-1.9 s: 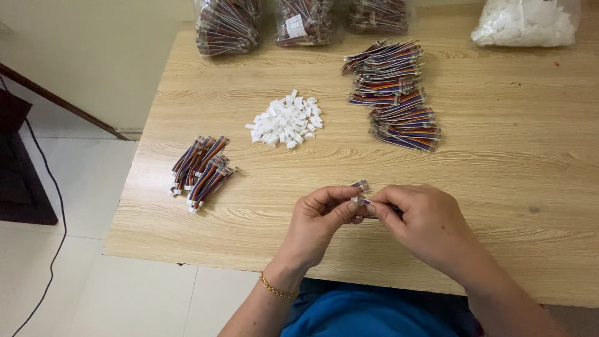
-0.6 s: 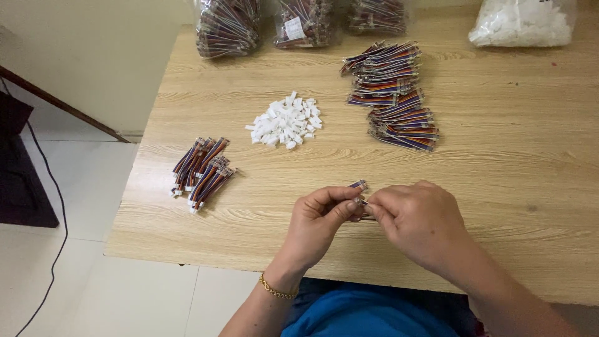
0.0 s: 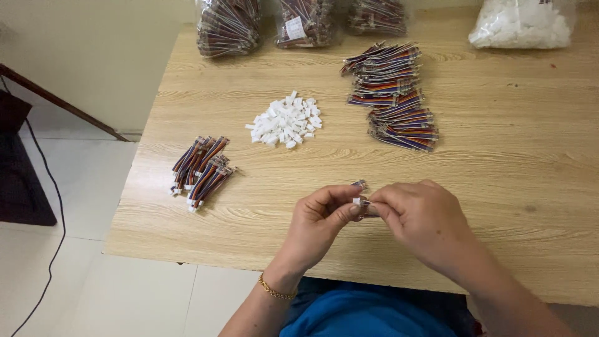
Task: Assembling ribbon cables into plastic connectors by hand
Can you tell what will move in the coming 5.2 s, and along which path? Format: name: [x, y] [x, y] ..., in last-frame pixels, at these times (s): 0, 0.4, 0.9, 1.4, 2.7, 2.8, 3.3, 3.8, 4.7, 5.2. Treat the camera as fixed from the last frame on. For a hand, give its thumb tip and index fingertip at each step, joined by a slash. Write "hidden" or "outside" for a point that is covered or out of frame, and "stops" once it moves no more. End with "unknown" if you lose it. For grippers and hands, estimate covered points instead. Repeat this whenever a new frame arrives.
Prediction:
multicolored ribbon cable: [368, 206] [365, 206] [365, 207] [366, 206] [367, 206] [368, 207] [372, 219] [390, 231] [381, 216] [395, 207]
white plastic connector: [358, 201] [356, 202] [356, 201] [355, 200] [358, 202] [359, 202] [362, 218] [379, 226] [370, 213] [385, 200]
left hand: [361, 207]/[362, 189] [360, 207]/[360, 194] [361, 203]/[362, 192] [361, 205]/[360, 194] [363, 206]/[365, 196] [362, 208]/[363, 200] [368, 222]/[370, 211] [385, 230]/[387, 218] [374, 216]/[377, 205] [382, 203]/[390, 198]
right hand: [372, 204]/[374, 208] [369, 201]/[368, 206] [371, 205]/[376, 211] [371, 207]/[377, 210] [374, 207]/[382, 216] [372, 205]/[383, 216] [379, 218]/[385, 226] [392, 228]/[400, 237] [381, 216]/[393, 221] [401, 208]/[400, 218]

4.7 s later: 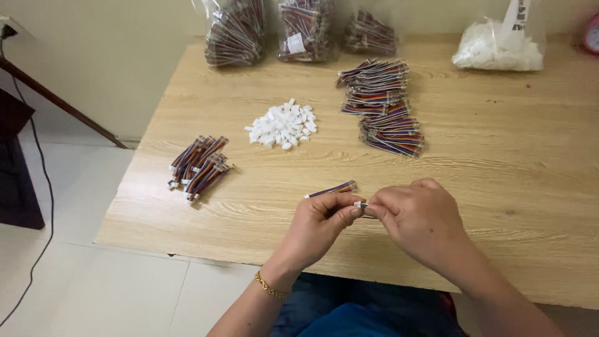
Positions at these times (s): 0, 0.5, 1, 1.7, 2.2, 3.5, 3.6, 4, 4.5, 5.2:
multicolored ribbon cable: [368, 208] [381, 199] [391, 203] [396, 191] [387, 182] [380, 182] [382, 184] [374, 180] [378, 178] [381, 181]
white plastic connector: [358, 204] [372, 192] [381, 198] [383, 187] [377, 177] [373, 178] [375, 181] [366, 177] [369, 174] [372, 179]
ribbon cable with white connector: [333, 190] [333, 190] [333, 190] [322, 192] [318, 192] [360, 193] stops
left hand: [361, 207]/[364, 197] [369, 194]/[377, 191] [383, 202]/[388, 201] [384, 191]/[386, 187] [377, 182]/[380, 181] [371, 182]/[377, 178] [373, 185]/[378, 181] [365, 182]/[369, 177] [368, 178]/[375, 176] [371, 184]/[372, 181]
right hand: [368, 207]/[379, 214] [386, 199]/[386, 210] [393, 205]/[391, 208] [397, 191]/[393, 194] [390, 180]/[393, 183] [380, 181]/[384, 184] [381, 183]/[387, 189] [374, 180]/[380, 187] [380, 174]/[377, 186] [382, 175]/[386, 181]

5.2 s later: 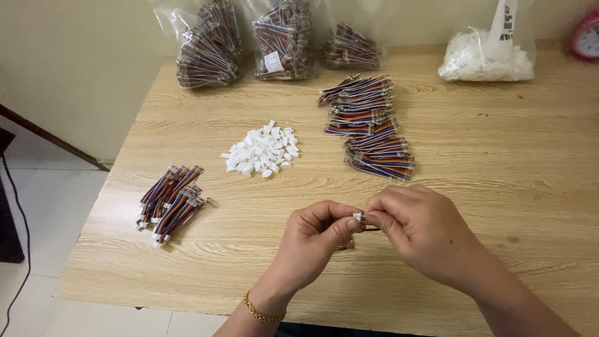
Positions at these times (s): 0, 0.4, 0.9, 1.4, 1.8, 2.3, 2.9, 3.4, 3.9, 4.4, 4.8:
multicolored ribbon cable: [367, 221] [366, 215] [367, 217] [365, 219] [374, 208] [372, 203] [378, 199] [359, 205] [367, 210] stops
white plastic connector: [358, 216] [356, 210] [360, 214] [358, 216] [342, 205] [336, 201] [339, 193] [343, 200] [350, 205] stops
left hand: [356, 222]/[357, 218] [354, 215]/[357, 212] [357, 219]/[362, 215] [357, 222]/[362, 219] [338, 204]/[346, 200] [328, 199]/[339, 192] [345, 208]/[350, 213] [354, 220]/[357, 220] [350, 219]/[354, 224] [348, 211]/[351, 205] [349, 212]/[349, 208]
right hand: [367, 215]/[372, 220] [368, 211]/[369, 217] [367, 217]/[371, 220] [365, 219]/[371, 222] [373, 212]/[370, 201] [382, 208]/[376, 186] [386, 202]/[384, 178] [361, 212]/[363, 213] [357, 217]/[363, 219] [362, 220]/[366, 222] [356, 223]/[363, 226]

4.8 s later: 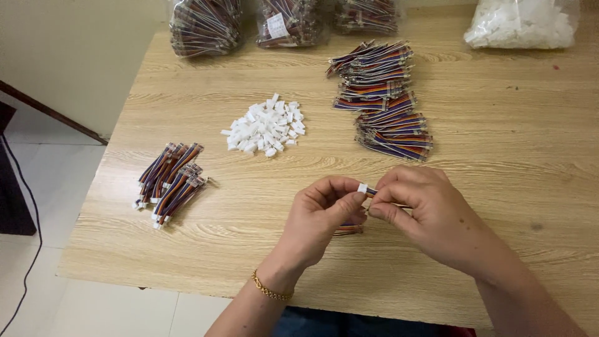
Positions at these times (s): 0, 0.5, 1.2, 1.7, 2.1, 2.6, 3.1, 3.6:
multicolored ribbon cable: [378, 195] [376, 194] [374, 197] [372, 194] [371, 193] [368, 197] [345, 189] [326, 200]
white plastic connector: [362, 188] [357, 194] [359, 198] [358, 195] [358, 196] [356, 199] [331, 191] [301, 200]
left hand: [360, 196]/[360, 192] [355, 200]/[358, 183] [357, 204]/[362, 188] [359, 203]/[362, 185] [357, 204]/[361, 187] [356, 205]/[360, 189] [331, 200]/[334, 179] [301, 204]/[305, 192]
right hand: [368, 209]/[375, 212] [376, 212]/[383, 217] [377, 206]/[384, 210] [373, 202]/[383, 209] [371, 203]/[378, 199] [366, 204]/[377, 209] [347, 198]/[354, 200] [401, 197]/[398, 189]

